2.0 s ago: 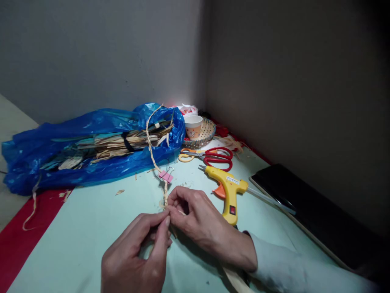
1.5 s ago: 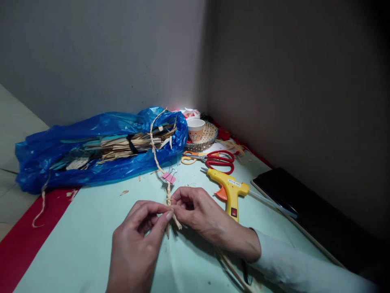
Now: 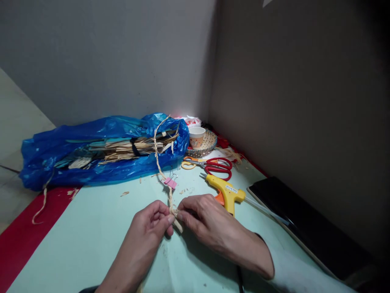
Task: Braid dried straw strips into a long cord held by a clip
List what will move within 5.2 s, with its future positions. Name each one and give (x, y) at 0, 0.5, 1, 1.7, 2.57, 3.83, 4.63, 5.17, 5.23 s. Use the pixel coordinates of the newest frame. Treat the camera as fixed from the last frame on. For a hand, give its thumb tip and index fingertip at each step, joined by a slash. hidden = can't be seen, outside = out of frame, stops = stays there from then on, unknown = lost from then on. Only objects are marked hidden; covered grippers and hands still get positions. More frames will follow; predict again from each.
left hand: (177, 213)/(171, 221) (176, 215)/(172, 222) (177, 216)/(173, 218) (172, 214)/(168, 212) (168, 216)/(165, 220) unknown
right hand: (181, 214)/(186, 229) (188, 229)/(183, 237) (172, 239)/(171, 235) (168, 214)/(170, 230) (175, 217)/(175, 228) (175, 217)/(183, 232) (178, 219)/(173, 235) (182, 218)/(183, 228) (182, 218)/(183, 229)

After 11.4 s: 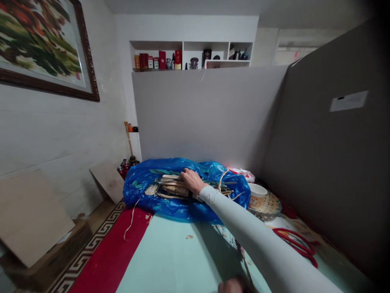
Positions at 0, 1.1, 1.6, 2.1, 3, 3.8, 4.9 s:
braided straw cord: hidden hidden hidden (243, 262) (255, 281) (245, 240) (240, 237)
wide dried straw strip: hidden (176, 175) (167, 173) (198, 199) outside outside outside
right hand: (182, 182)/(182, 177) (183, 181)/(183, 175) (168, 179)/(169, 174) (200, 200)/(197, 205) outside outside outside

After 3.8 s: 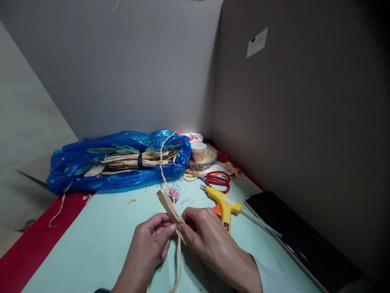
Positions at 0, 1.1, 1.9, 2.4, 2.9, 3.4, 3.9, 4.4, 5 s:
braided straw cord: (168, 187) (165, 187) (171, 207) (174, 207) (175, 206) (172, 207) (172, 206) stops
wide dried straw strip: (180, 225) (180, 227) (277, 193) (246, 198) stops
thin dried straw strip: hidden hidden (186, 256) (191, 263) (180, 255) (208, 185) (189, 213) (180, 234) (183, 228)
left hand: (183, 224)/(178, 224) (179, 227)/(178, 231) (182, 224)/(178, 232) (178, 233)/(173, 227) (178, 222)/(173, 223) (175, 217)/(169, 210) (175, 216)/(175, 221) (177, 219)/(174, 222) (179, 220)/(175, 221)
right hand: (182, 223)/(185, 234) (183, 226)/(186, 233) (256, 163)/(260, 172) (174, 235)/(174, 234) (176, 240)/(182, 244) (205, 186)/(206, 188) (189, 210)/(186, 231) (186, 243)/(193, 255) (188, 252)/(186, 258)

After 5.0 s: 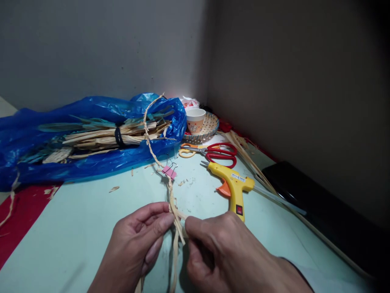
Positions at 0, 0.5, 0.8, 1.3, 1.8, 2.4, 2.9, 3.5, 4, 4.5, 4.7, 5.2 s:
braided straw cord: (171, 194) (172, 196) (169, 196) (169, 197) (169, 199) (169, 196) (171, 197) (172, 199) (168, 197) (166, 200) (163, 198) (168, 197)
thin dried straw strip: (184, 220) (184, 219) (188, 220) (212, 265) (228, 291) (184, 221) (180, 221) outside outside (153, 291) (143, 280) (165, 272)
left hand: (177, 212)/(173, 210) (181, 216)/(172, 210) (183, 216)/(173, 213) (179, 215)/(175, 218) (182, 222)/(173, 222) (180, 218)/(175, 219) (185, 221)/(177, 221) (180, 220)/(180, 226) (176, 217)/(174, 221) (170, 219)/(169, 219) (169, 216)/(167, 214) (172, 216)/(165, 211)
right hand: (193, 249)/(192, 257) (199, 243)/(189, 241) (196, 234)/(201, 242) (182, 226)/(176, 215) (189, 226)/(192, 239) (191, 225)/(188, 227) (184, 221)/(183, 227) (185, 222)/(185, 230) (181, 237)/(177, 245) (166, 262)/(165, 259) (177, 212)/(175, 218) (171, 225)/(176, 248)

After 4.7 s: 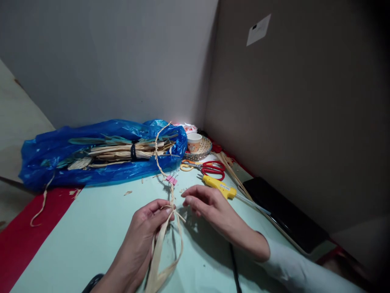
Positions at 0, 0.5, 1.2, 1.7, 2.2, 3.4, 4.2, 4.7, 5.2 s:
braided straw cord: (172, 195) (175, 196) (174, 199) (173, 200) (174, 199) (177, 195) (183, 196) (176, 199) (177, 202)
thin dried straw strip: (158, 248) (172, 245) (184, 250) (186, 256) (188, 255) (196, 250) (219, 244) (206, 254) (212, 274)
left hand: (176, 207)/(173, 208) (177, 209)/(171, 208) (179, 214)/(172, 217) (175, 216)/(171, 225) (172, 218)/(168, 224) (178, 222)/(179, 212) (176, 227)/(180, 238) (186, 211)/(181, 226) (181, 215)/(177, 231)
right hand: (182, 202)/(180, 210) (177, 214)/(180, 230) (178, 214)/(179, 225) (178, 221)/(181, 224) (179, 216)/(182, 222) (177, 207)/(180, 213) (180, 206)/(188, 213) (180, 215)/(179, 224) (187, 218)/(191, 226)

